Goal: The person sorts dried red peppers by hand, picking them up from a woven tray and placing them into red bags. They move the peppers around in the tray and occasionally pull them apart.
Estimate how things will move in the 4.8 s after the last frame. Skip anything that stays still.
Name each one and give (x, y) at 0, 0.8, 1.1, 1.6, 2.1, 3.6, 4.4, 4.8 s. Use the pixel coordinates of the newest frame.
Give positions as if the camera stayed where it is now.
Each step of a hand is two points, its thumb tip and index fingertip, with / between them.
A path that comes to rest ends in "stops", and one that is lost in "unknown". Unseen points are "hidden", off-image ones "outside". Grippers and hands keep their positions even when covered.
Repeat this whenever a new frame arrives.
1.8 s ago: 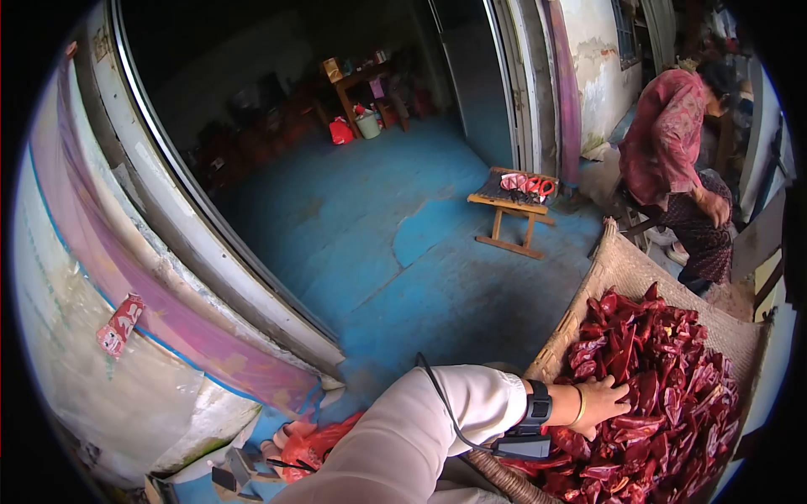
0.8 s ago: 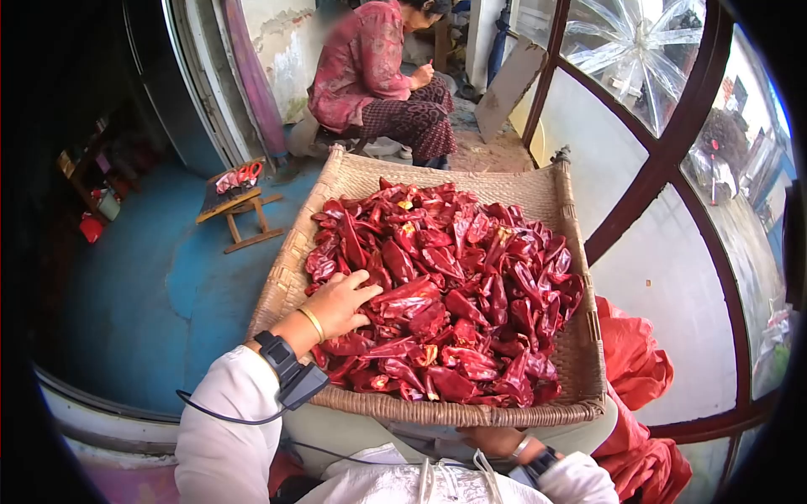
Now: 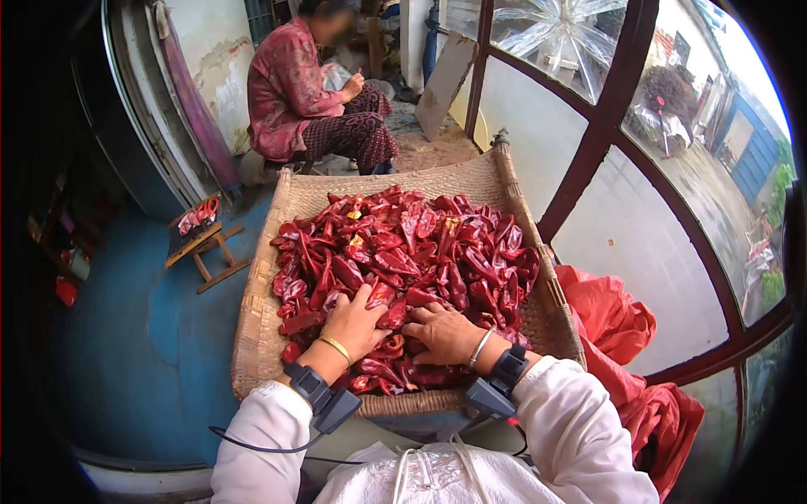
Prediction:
red woven plastic bag: (608, 315) (608, 315) (608, 315) (608, 315) (608, 315) (595, 325) (592, 282) (587, 281)
dried red pepper with a yellow spot: hidden hidden hidden hidden hidden (400, 297) (388, 300) (376, 302)
left hand: (384, 337)/(386, 308) (388, 318)/(392, 294) (394, 327)/(400, 294) (396, 331)/(406, 299) (402, 331)/(418, 309) (383, 310)/(391, 291) (382, 311)/(382, 293) (363, 315)/(368, 293)
right hand: (420, 361)/(405, 328) (448, 296)/(456, 267) (460, 294)/(470, 253) (431, 308)/(435, 284) (579, 280)/(588, 268) (555, 361)/(578, 342) (561, 274)/(564, 265) (577, 312)/(598, 303)

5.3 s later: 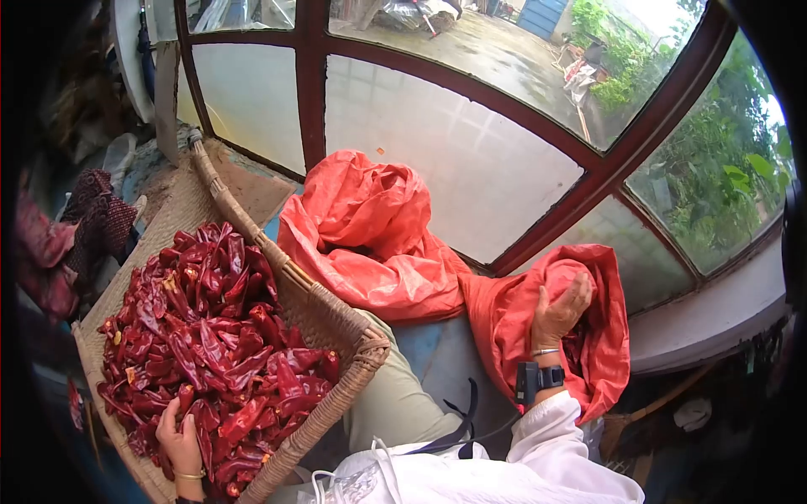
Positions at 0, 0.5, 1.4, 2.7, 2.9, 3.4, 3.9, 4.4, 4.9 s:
red woven plastic bag: (555, 330) (545, 321) (463, 271) (409, 297) stops
dried red pepper with a yellow spot: (185, 398) (186, 399) (185, 398) (185, 402) (175, 398) (182, 398) (186, 402) (190, 408) (151, 386)
left hand: (186, 419)/(175, 399) (187, 418)/(176, 400) (186, 418)/(175, 401) (188, 414)/(178, 401) (177, 411)/(170, 403) (188, 410)/(180, 399) (193, 421)/(179, 404) (155, 451)/(142, 435) (170, 499)/(171, 497)
right hand: (540, 290)/(580, 272) (506, 286)/(509, 280) (403, 218)/(401, 209) (264, 349)/(258, 339) (193, 397)/(192, 383) (199, 407)/(180, 388) (199, 408)/(190, 393) (199, 411)/(194, 396) (162, 391)/(159, 378)

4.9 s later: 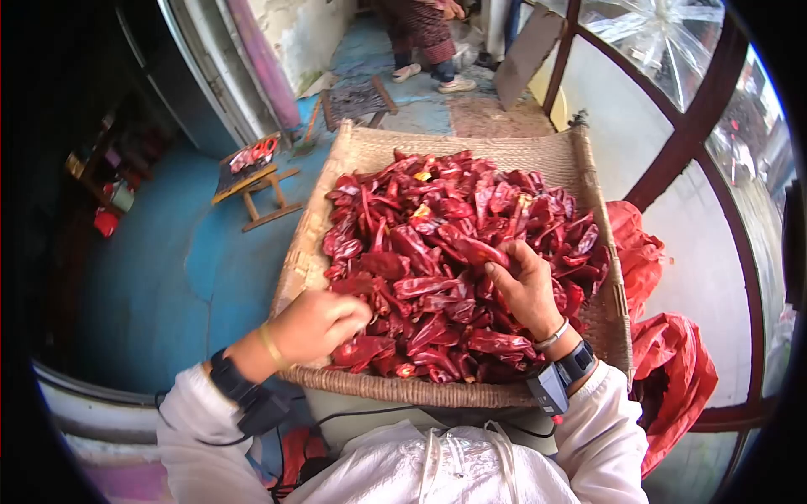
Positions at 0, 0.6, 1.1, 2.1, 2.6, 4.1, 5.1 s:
dried red pepper with a yellow spot: (479, 252) (496, 243) (401, 233) (431, 281) (430, 290) hidden (448, 283)
left hand: (361, 329)/(362, 328) (261, 493)/(262, 490) (274, 500)/(267, 495) outside outside unknown
right hand: (488, 266)/(496, 256) (505, 257)/(505, 252) (414, 263)/(413, 248) (442, 290)/(441, 289) (441, 300)/(441, 301) unknown

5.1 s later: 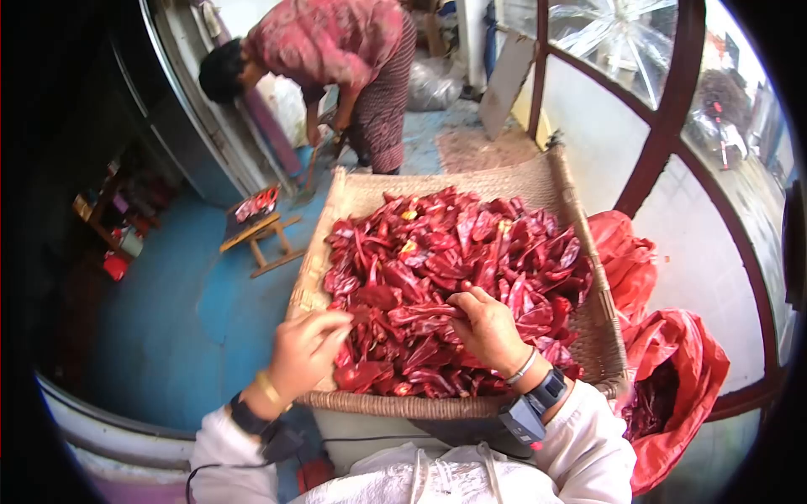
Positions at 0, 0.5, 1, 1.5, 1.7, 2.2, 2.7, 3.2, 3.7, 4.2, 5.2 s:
dried red pepper with a yellow spot: (438, 311) (439, 313) (456, 296) (461, 339) (463, 344) (456, 319) (455, 338) (485, 377) (467, 353) (503, 351) (498, 308)
left hand: (346, 336)/(347, 322) (433, 324)/(437, 311) (444, 305)/(445, 300) (450, 349)/(448, 337) (456, 355)/(456, 337) (447, 327)/(454, 311) (445, 344)/(444, 331) (476, 386)/(481, 374) (462, 366)/(472, 356) (499, 361)/(493, 351) (491, 311)/(495, 300)
right hand: (453, 322)/(454, 304) (441, 323)/(449, 303) (552, 299)/(569, 280) (511, 302)/(513, 269) (501, 300)/(500, 268) (519, 326)/(523, 318) (518, 311)/(520, 304) (542, 348)/(545, 305) (524, 334)/(524, 293) (535, 340)/(534, 323) (544, 302)/(546, 304)

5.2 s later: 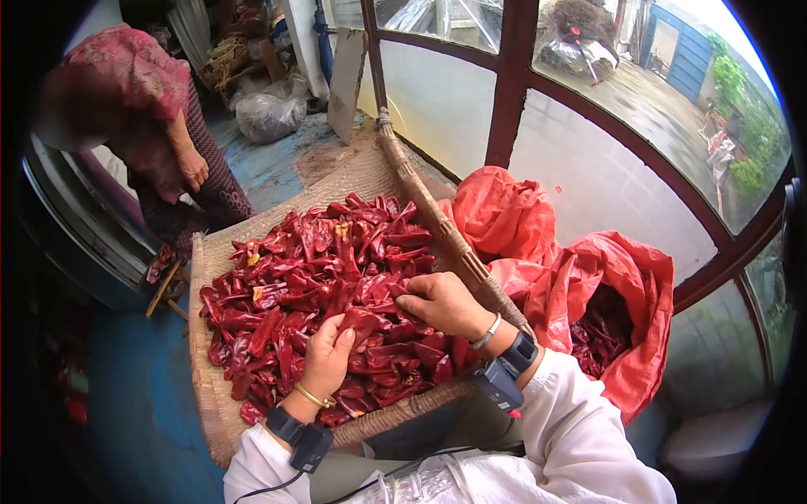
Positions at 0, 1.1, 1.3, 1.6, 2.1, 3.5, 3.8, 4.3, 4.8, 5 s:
dried red pepper with a yellow spot: (359, 324) (425, 294) (567, 273) (608, 320) hidden hidden hidden hidden hidden hidden
left hand: (351, 330)/(354, 316) (373, 357)/(379, 348) (372, 356)/(375, 340) (368, 351)/(374, 339) (362, 344)/(366, 328) (282, 346)/(275, 324) (322, 376)/(317, 342) (355, 396)/(363, 373) (337, 360)/(334, 339) (345, 343)/(337, 317)
right hand: (401, 301)/(409, 300) (444, 295)/(445, 282) (566, 285)/(571, 275) (611, 325)/(617, 321) (435, 337)/(421, 316) (376, 330)/(350, 315) (354, 316)/(329, 288) (434, 356)/(417, 342) (404, 312)/(392, 302) (396, 314)/(386, 303)

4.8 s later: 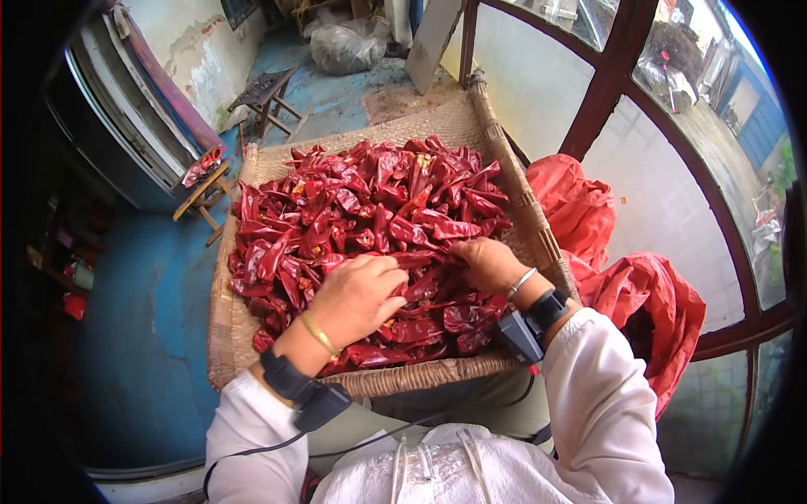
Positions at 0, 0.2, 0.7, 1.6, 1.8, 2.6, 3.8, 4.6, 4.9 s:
red woven plastic bag: (646, 318) (646, 318) (646, 318) (646, 318) (646, 318) (629, 332) (645, 321) stops
left hand: (395, 302)/(400, 278) (402, 285)/(404, 255) (406, 299)/(407, 269) (393, 281)/(384, 270) (392, 283)/(384, 273) (400, 281)/(394, 276) (395, 284)/(394, 267) (398, 290)/(392, 271) (407, 306)/(399, 275)
right hand: (466, 269)/(457, 256) (462, 270)/(454, 255) (441, 283)/(452, 260) (455, 275)/(455, 260) (454, 281)/(451, 271) (644, 297)/(647, 293) (449, 306)/(446, 290) (445, 295)/(455, 280) (443, 293)/(448, 284)

